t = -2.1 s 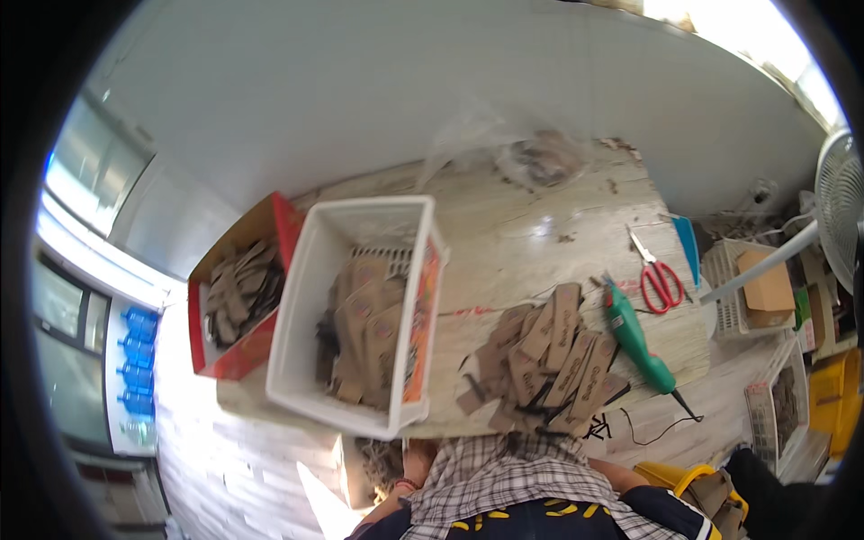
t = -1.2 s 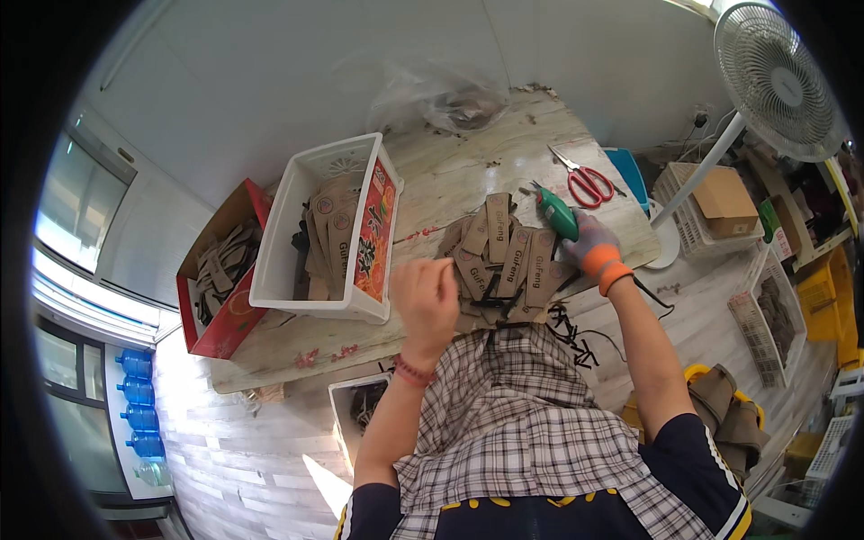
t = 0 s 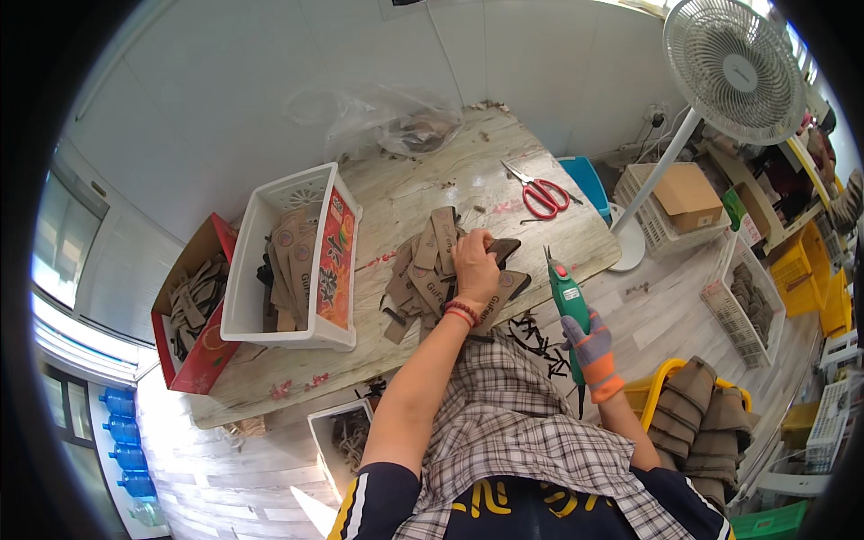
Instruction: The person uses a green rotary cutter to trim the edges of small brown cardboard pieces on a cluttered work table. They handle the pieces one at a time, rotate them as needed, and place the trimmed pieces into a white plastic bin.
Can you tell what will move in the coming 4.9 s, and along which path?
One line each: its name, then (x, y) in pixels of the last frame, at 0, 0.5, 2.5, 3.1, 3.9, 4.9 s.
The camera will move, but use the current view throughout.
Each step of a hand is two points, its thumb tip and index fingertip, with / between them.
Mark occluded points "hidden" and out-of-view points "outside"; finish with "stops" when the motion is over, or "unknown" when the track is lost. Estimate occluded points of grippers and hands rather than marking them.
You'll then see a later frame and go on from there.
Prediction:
green electric cutter: (568, 298) (525, 312) (534, 311) (535, 319) (514, 335) (514, 336)
brown printed cardboard strip: (495, 252) (468, 271) (466, 297) (423, 262) (429, 275) (434, 278)
left hand: (489, 253)/(489, 234) (451, 262)/(448, 259) (460, 281)/(463, 277) (416, 282)/(413, 280) (453, 290)/(452, 282) (454, 294)/(456, 290)
right hand: (563, 320)/(570, 308) (521, 340)/(533, 314) (530, 340)/(538, 315) (529, 347)/(540, 320) (512, 365)/(523, 333) (512, 367)/(522, 334)

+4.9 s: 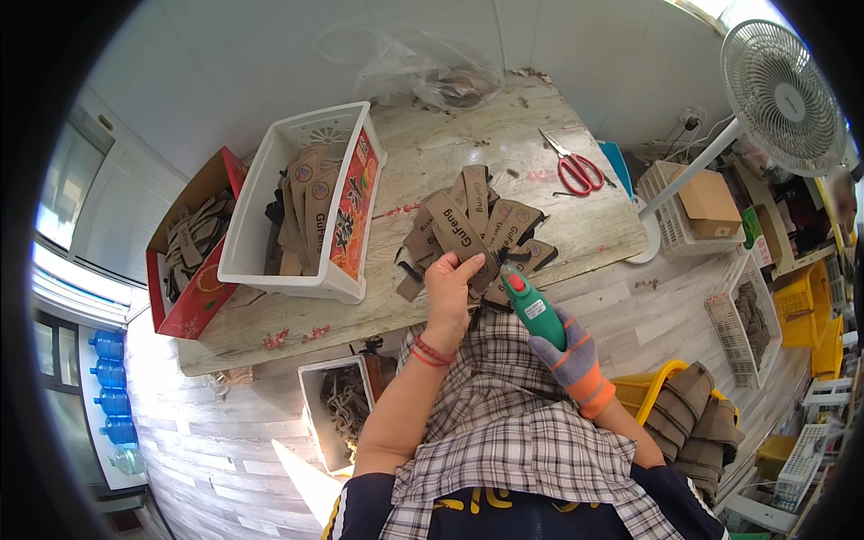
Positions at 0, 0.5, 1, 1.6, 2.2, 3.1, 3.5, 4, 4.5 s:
green electric cutter: (535, 309) (533, 309) (539, 298) (551, 295) (556, 282) (545, 288) (548, 283) (554, 281) (555, 285)
brown printed cardboard strip: (459, 236) (460, 237) (463, 247) (295, 206) stops
brown printed cardboard strip: (477, 196) (477, 196) (477, 196) (477, 196) (496, 178) (503, 242) (509, 252) (503, 266) (489, 250)
left hand: (480, 256)/(482, 252) (480, 257)/(483, 253) (479, 264)/(480, 260) (465, 180)/(449, 182) (486, 180)/(495, 166) (492, 230)/(489, 229) (501, 242)/(499, 241) (497, 249)/(499, 245) (483, 236)/(486, 232)
right hand: (531, 342)/(544, 309) (530, 342)/(544, 307) (535, 327)/(547, 298) (546, 325)/(559, 299) (548, 309)/(561, 288) (536, 318)/(551, 293) (538, 313)/(552, 288) (547, 313)/(559, 287) (551, 314)/(561, 287)

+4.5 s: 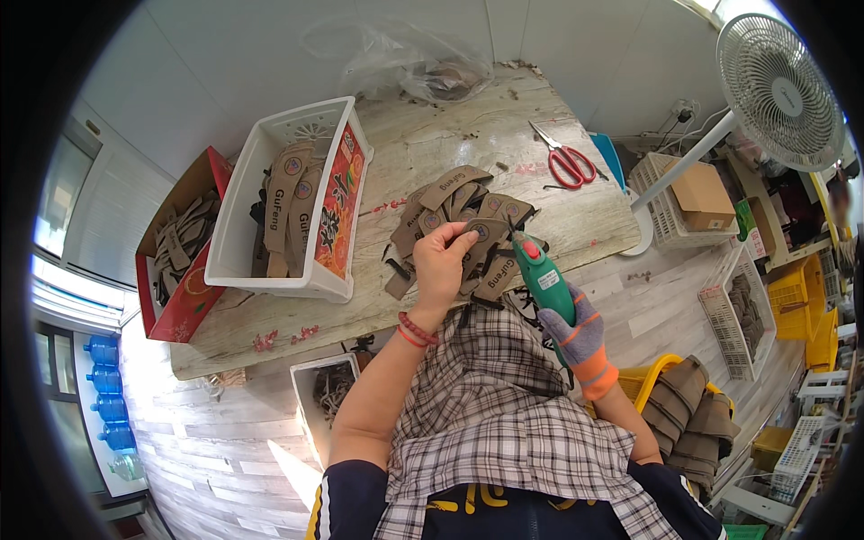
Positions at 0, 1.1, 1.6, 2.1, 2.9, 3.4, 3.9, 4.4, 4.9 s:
brown printed cardboard strip: (478, 247) (379, 267) stops
brown printed cardboard strip: (452, 185) (477, 148) (497, 210) (504, 218) (518, 254) (490, 241) (482, 222) (472, 229) (398, 241)
left hand: (472, 232)/(475, 227) (468, 157)/(467, 148) (480, 201)/(478, 198) (489, 208)/(484, 208) (502, 238)/(502, 234) (479, 224)/(484, 219) (468, 217)/(469, 214) (451, 226)/(452, 219) (445, 202)/(427, 196)

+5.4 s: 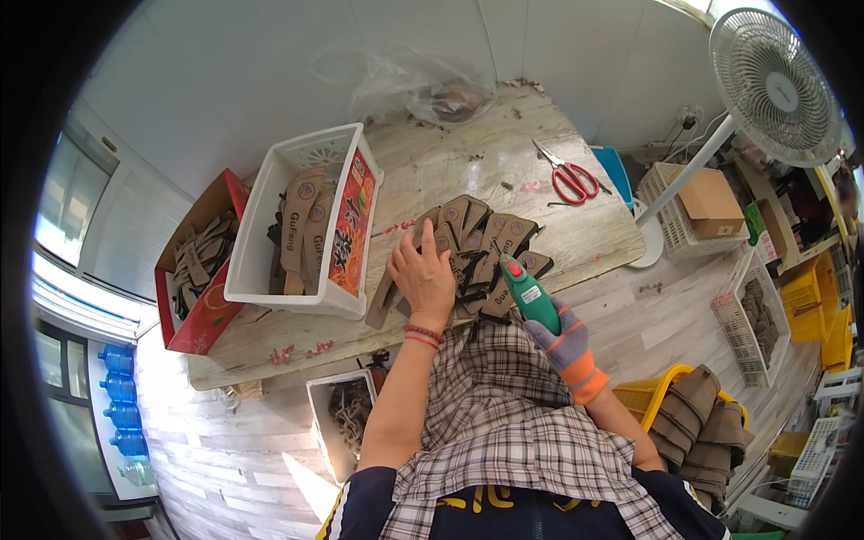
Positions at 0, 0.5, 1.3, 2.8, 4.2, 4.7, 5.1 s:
brown printed cardboard strip: (439, 236) (448, 243) (492, 254) (470, 252) (388, 284) stops
brown printed cardboard strip: hidden (448, 221) (448, 221) (448, 221) (458, 215) (485, 248) (491, 258)
left hand: (446, 250)/(429, 240) (443, 246)/(436, 243) (485, 243)/(485, 243) (469, 250)/(469, 248) (455, 216)/(447, 210) (477, 232)/(475, 230) (488, 247)/(487, 245)
right hand: (527, 324)/(542, 300) (525, 326)/(539, 305) (533, 322)/(544, 297) (547, 329)/(553, 299) (531, 324)/(544, 301) stops

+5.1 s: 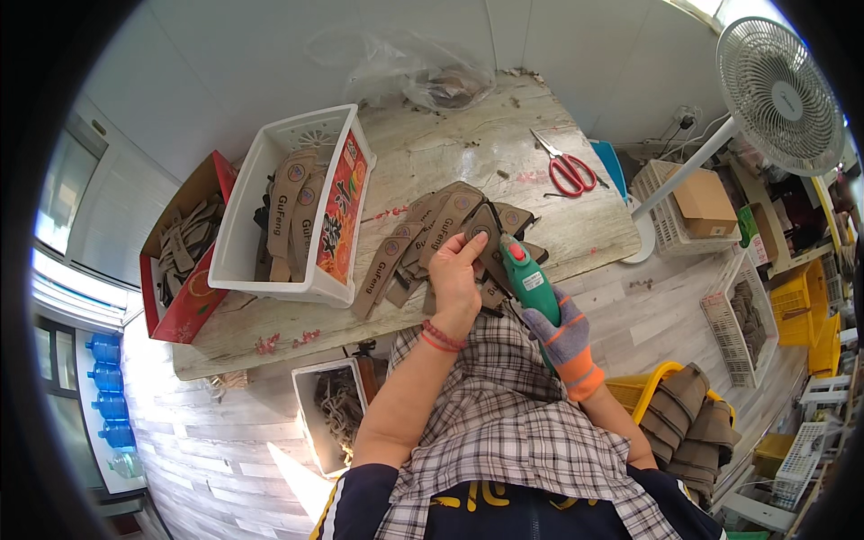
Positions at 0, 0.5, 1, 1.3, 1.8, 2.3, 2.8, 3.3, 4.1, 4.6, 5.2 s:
brown printed cardboard strip: (487, 247) (491, 270) (469, 247) (466, 237) (462, 248) (378, 269) stops
brown printed cardboard strip: (445, 227) (445, 227) (445, 227) (445, 227) (445, 227) (460, 200) (466, 219) (488, 230) (494, 262) (473, 251) (459, 240)
left hand: (483, 235)/(482, 233) (486, 249)/(489, 246) (471, 235)/(477, 236) (468, 236)/(472, 235) (461, 248)/(458, 244) (462, 216)/(454, 197) (458, 202)/(460, 197) (482, 219)/(478, 217) (489, 247)/(495, 245) (472, 241)/(476, 239) (457, 240)/(456, 236)
right hand: (525, 313)/(535, 289) (533, 309)/(542, 286) (539, 313)/(546, 290) (541, 317)/(549, 289) (534, 328)/(540, 296) (531, 319)/(542, 296) (525, 309)/(538, 286) (526, 310)/(537, 287) (537, 307)/(546, 283) (540, 310)/(547, 287) (536, 321)/(542, 293)

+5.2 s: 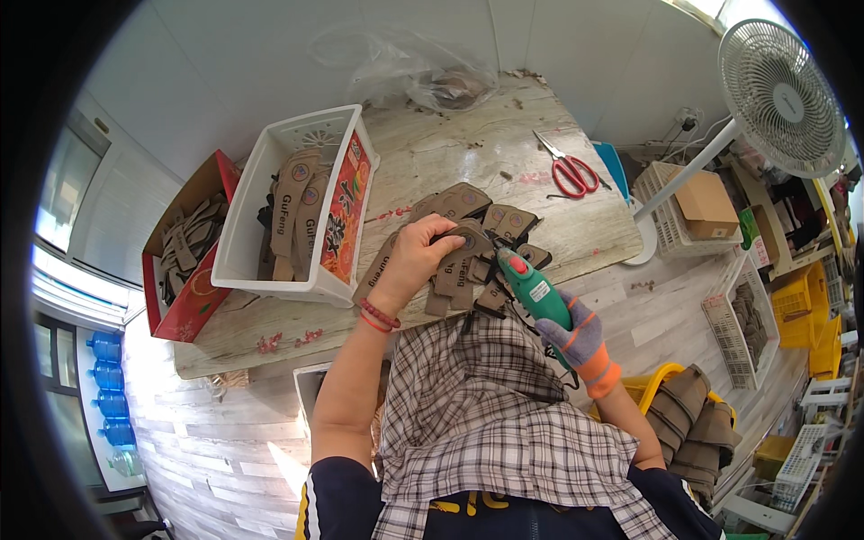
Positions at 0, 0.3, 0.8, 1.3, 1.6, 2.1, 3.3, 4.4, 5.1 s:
green electric cutter: (537, 293) (534, 294) (536, 290) (532, 274) (527, 270) (532, 272) (538, 274) (546, 283) (539, 290)
brown printed cardboard strip: (463, 240) (433, 244) (379, 266) (379, 266) (379, 266) (379, 266) (379, 266) hidden hidden
brown printed cardboard strip: hidden hidden (461, 197) (440, 176) (477, 215) (486, 230) (468, 243) (425, 226) (371, 268)
left hand: (460, 241)/(459, 237) (426, 242)/(424, 237) (465, 210)/(459, 192) (440, 170)/(438, 164) (462, 198)/(461, 197) (481, 220)/(480, 217) (469, 227)/(478, 221) (412, 196)/(425, 195) (435, 218)/(422, 211)
right hand: (539, 322)/(545, 294) (535, 324)/(541, 297) (533, 318)/(544, 296) (526, 303)/(539, 279) (520, 303)/(533, 274) (525, 304)/(536, 277) (532, 306)/(544, 278) (543, 309)/(550, 286) (535, 317)/(545, 294)

